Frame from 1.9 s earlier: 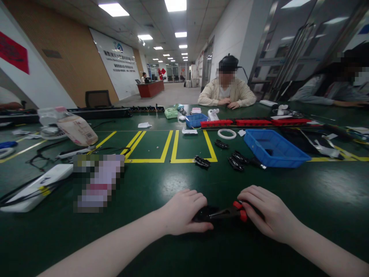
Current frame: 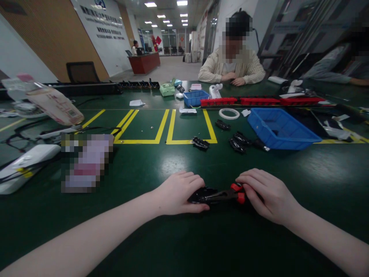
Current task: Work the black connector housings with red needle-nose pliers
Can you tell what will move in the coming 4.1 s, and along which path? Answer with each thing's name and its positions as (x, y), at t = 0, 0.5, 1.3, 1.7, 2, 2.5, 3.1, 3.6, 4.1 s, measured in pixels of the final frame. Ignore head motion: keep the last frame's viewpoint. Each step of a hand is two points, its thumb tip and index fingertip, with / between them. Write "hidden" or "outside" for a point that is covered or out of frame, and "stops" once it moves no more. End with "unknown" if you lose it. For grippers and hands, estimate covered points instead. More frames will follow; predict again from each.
red-handled needle-nose pliers: (238, 193) (239, 193) (238, 194) (240, 193) (239, 194) (242, 192) (241, 192) (243, 191) (246, 190)
left hand: (208, 210)/(201, 194) (204, 210)/(200, 196) (199, 208)/(200, 197) (207, 209)/(200, 196) stops
right hand: (244, 187)/(236, 185) (246, 186)/(237, 183) (244, 185)/(236, 184) (247, 185)/(240, 184) (246, 186)/(237, 185) (249, 185)/(240, 182) (248, 186)/(238, 183) (249, 184)/(240, 183) (251, 182)/(242, 182)

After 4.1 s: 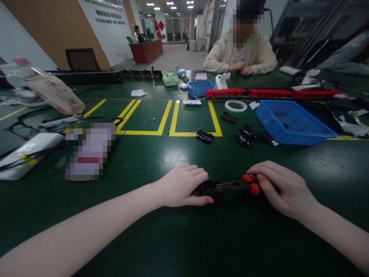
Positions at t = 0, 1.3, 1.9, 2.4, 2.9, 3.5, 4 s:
red-handled needle-nose pliers: (251, 185) (247, 192) (245, 191) (247, 191) (249, 190) (246, 188) (250, 178)
left hand: (213, 203)/(204, 187) (215, 207)/(207, 185) (219, 211)/(207, 190) (219, 211)/(207, 191) (217, 205)/(205, 190) (216, 199)/(207, 184) (211, 197)/(213, 178)
right hand: (258, 177)/(248, 176) (248, 186)/(240, 182) (249, 182)/(242, 184) (251, 182)/(243, 185) (254, 184)/(244, 182) (251, 181)/(244, 180) (255, 173)/(248, 170)

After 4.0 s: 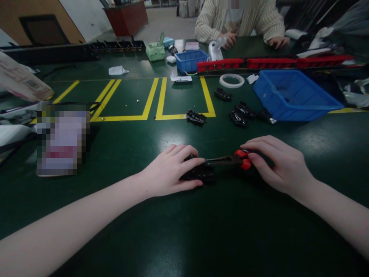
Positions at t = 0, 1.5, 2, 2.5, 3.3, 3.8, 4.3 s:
red-handled needle-nose pliers: (243, 160) (247, 153) (249, 148) (234, 145) (239, 140) (233, 140) (247, 136)
black connector housing: (198, 172) (200, 173) (200, 173) (200, 173) (202, 160) (204, 146) (201, 147)
right hand: (248, 155)/(242, 151) (242, 162)/(250, 138) (258, 154)/(258, 144) (238, 158)/(230, 155) (254, 153)/(254, 131) (245, 154)/(244, 136) (262, 146)/(256, 130)

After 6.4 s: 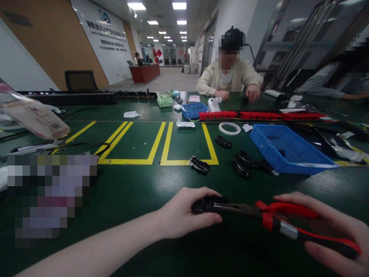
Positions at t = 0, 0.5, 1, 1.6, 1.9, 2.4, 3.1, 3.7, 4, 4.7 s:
red-handled needle-nose pliers: hidden hidden (274, 179) (295, 203) (278, 210) (249, 203) (240, 203) (239, 205) (239, 206) (238, 209)
black connector housing: (209, 205) (209, 202) (210, 205) (208, 208) (207, 206) (211, 212) (211, 231) stops
left hand: (221, 221)/(224, 200) (220, 215)/(221, 196) (221, 220)/(222, 196) (219, 223)/(222, 202) (219, 219)/(221, 203) (224, 241)/(222, 207) (226, 271)/(223, 230) (226, 265)/(224, 231) (227, 265)/(223, 231) (229, 264)/(220, 238)

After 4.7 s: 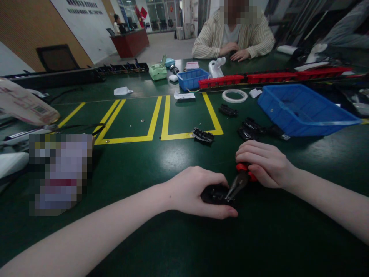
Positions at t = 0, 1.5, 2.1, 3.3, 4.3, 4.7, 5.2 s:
red-handled needle-nose pliers: (246, 172) (246, 173) (247, 175) (246, 173) (247, 170) (247, 170) (246, 163)
black connector housing: (218, 195) (220, 196) (218, 196) (216, 190) (216, 188) (215, 189) (212, 173)
left hand: (238, 219)/(228, 199) (236, 217)/(224, 192) (235, 220)/(224, 194) (233, 216)/(225, 190) (232, 208)/(223, 187) (233, 207)/(222, 188) (224, 182)/(218, 170)
right hand: (246, 167)/(237, 167) (247, 166)/(237, 168) (246, 168)/(238, 170) (254, 186)/(240, 173) (254, 174)/(243, 172) (255, 166)/(242, 171) (245, 155)/(242, 162)

